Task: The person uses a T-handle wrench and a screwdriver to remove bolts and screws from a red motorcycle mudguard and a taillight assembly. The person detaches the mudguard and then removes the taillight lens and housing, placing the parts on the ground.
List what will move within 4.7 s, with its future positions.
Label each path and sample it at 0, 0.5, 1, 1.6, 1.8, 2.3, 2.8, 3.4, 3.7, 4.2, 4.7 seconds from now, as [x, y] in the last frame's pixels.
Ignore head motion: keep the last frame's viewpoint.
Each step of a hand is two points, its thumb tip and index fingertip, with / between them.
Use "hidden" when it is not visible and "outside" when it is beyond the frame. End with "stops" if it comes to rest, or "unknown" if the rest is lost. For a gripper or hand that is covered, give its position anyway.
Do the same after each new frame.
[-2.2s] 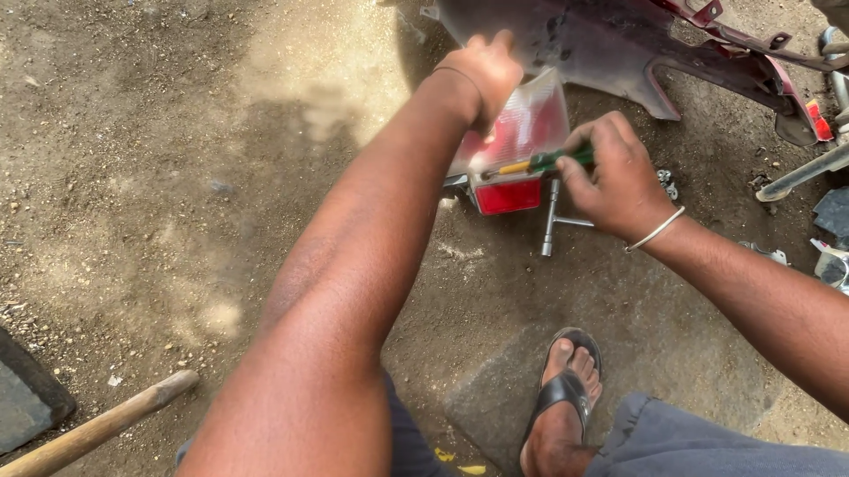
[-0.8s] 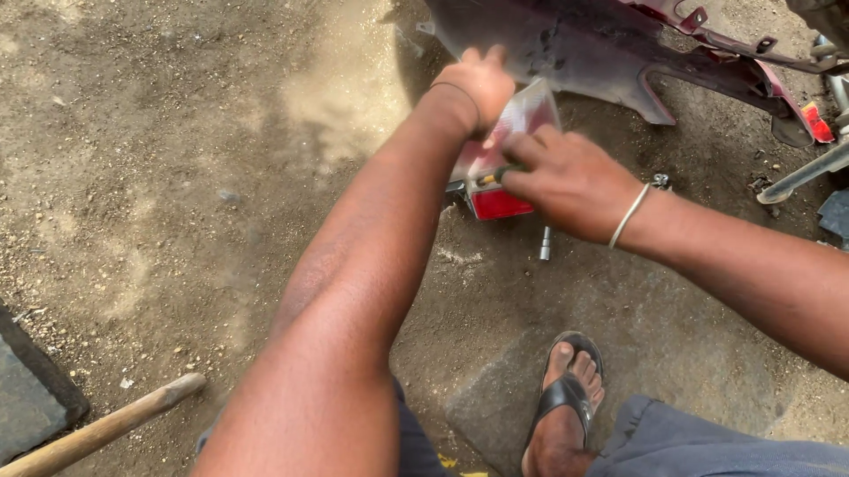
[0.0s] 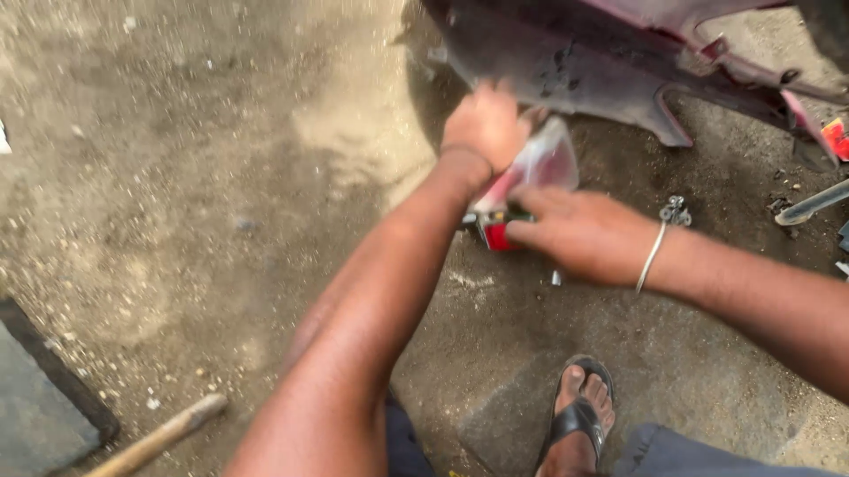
red and clear taillight assembly: [527, 179] [531, 168] [544, 175] [547, 174] [544, 175] [545, 170] [551, 170] [544, 171] [544, 170] stops
green-handled screwdriver: [507, 216] [518, 211] [542, 231] [541, 230] [536, 230] [538, 218] [539, 238] [533, 230] [541, 224] [542, 221] [537, 215]
left hand: [540, 111]/[505, 89] [541, 119]/[512, 105] [541, 111]/[513, 100] [533, 105]/[509, 101] [532, 106]/[508, 102] [539, 117]/[510, 104] [540, 122]/[514, 113] [533, 126]/[509, 117] [530, 119]/[512, 109] stops
right hand: [536, 242]/[498, 220] [518, 252]/[522, 218] [527, 240]/[576, 220] [536, 259]/[539, 239] [538, 245]/[559, 223] [539, 257]/[547, 227] [526, 284]/[530, 256] [547, 266]/[541, 248] [538, 262]/[543, 231] [537, 256]/[543, 225] [542, 247]/[547, 222]

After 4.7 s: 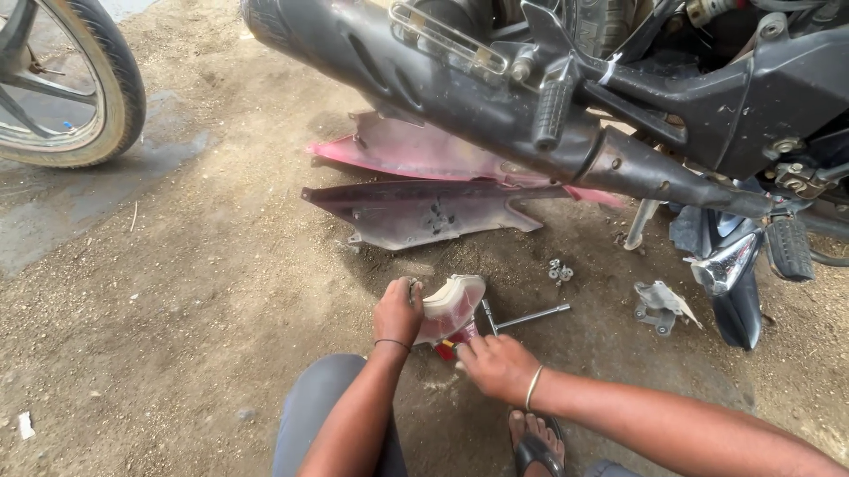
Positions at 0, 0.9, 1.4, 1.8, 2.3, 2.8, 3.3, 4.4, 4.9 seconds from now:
red and clear taillight assembly: [447, 311] [450, 312] [447, 311] [448, 313] [446, 312] [454, 313] [455, 310] [447, 312] [439, 292]
green-handled screwdriver: [455, 347] [460, 348] [457, 350] [457, 351] [461, 346] [457, 345] [458, 349] [456, 351] [439, 318]
left hand: [419, 284]/[411, 287] [424, 289]/[415, 285] [422, 296]/[419, 285] [425, 295]/[418, 284] [425, 295]/[421, 284] [432, 325]/[442, 298] [442, 317]/[443, 295] [452, 314]/[448, 294] [423, 274]/[425, 266]
right hand: [467, 368]/[464, 349] [469, 372]/[459, 351] [472, 375]/[460, 368] [471, 379]/[463, 373] [475, 372]/[464, 359] [469, 373]/[458, 347] [473, 372]/[468, 355] [469, 380]/[451, 360] [442, 348]/[433, 329]

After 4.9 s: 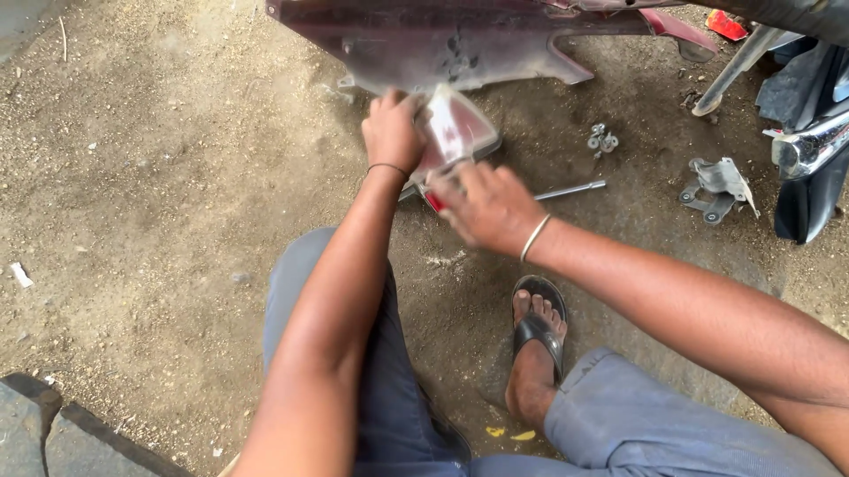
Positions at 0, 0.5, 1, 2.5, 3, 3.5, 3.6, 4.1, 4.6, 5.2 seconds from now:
red and clear taillight assembly: [447, 138] [444, 125] [448, 136] [499, 130] [522, 168] [535, 163] [537, 163] [532, 174] [541, 159] [509, 166]
green-handled screwdriver: [450, 179] [430, 162] [432, 172] [606, 158] stops
left hand: [427, 112]/[429, 101] [423, 154]/[420, 79] [430, 133]/[423, 102] [437, 84]/[435, 118] [474, 148]/[480, 160] [488, 156]/[474, 145] [495, 161]/[483, 151] [470, 119]/[468, 129] [456, 125]/[452, 131] [483, 132]/[451, 118]
right hand: [452, 211]/[441, 189] [436, 181]/[431, 154] [446, 175]/[456, 158] [541, 198]/[535, 162] [552, 201]/[502, 185] [554, 200]/[515, 187] [563, 200]/[519, 186] [568, 207]/[520, 194] [565, 197]/[523, 173] [560, 178]/[544, 168]

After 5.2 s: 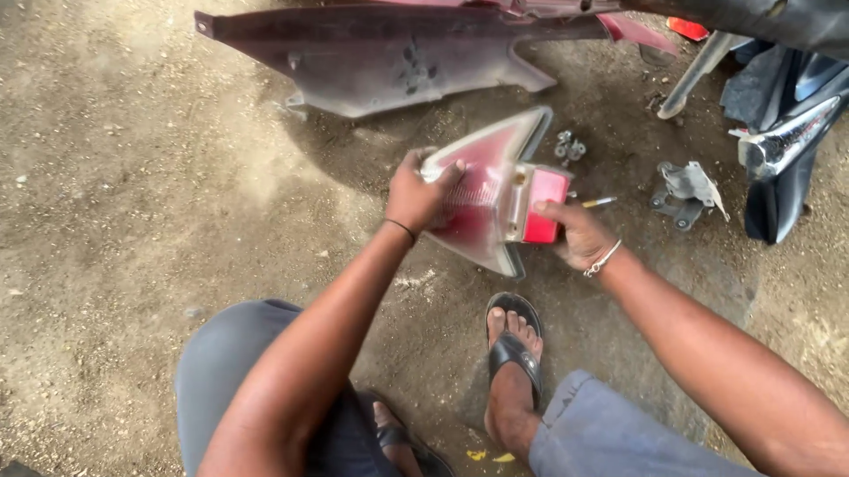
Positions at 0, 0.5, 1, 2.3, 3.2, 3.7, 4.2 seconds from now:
red and clear taillight assembly: [488, 195] [479, 197] [406, 210] [445, 221] [458, 252] [423, 285] [404, 244]
left hand: [460, 162]/[426, 145] [456, 162]/[440, 154] [407, 155]/[384, 145] [461, 191]/[440, 181] [478, 308]/[464, 274] [384, 210]/[386, 218] [351, 210]/[369, 225]
right hand: [541, 206]/[524, 193] [527, 197]/[518, 198] [453, 267]/[454, 178] [472, 217]/[459, 171] [443, 214]/[451, 183] [400, 272]/[408, 225] [404, 299]/[425, 219]

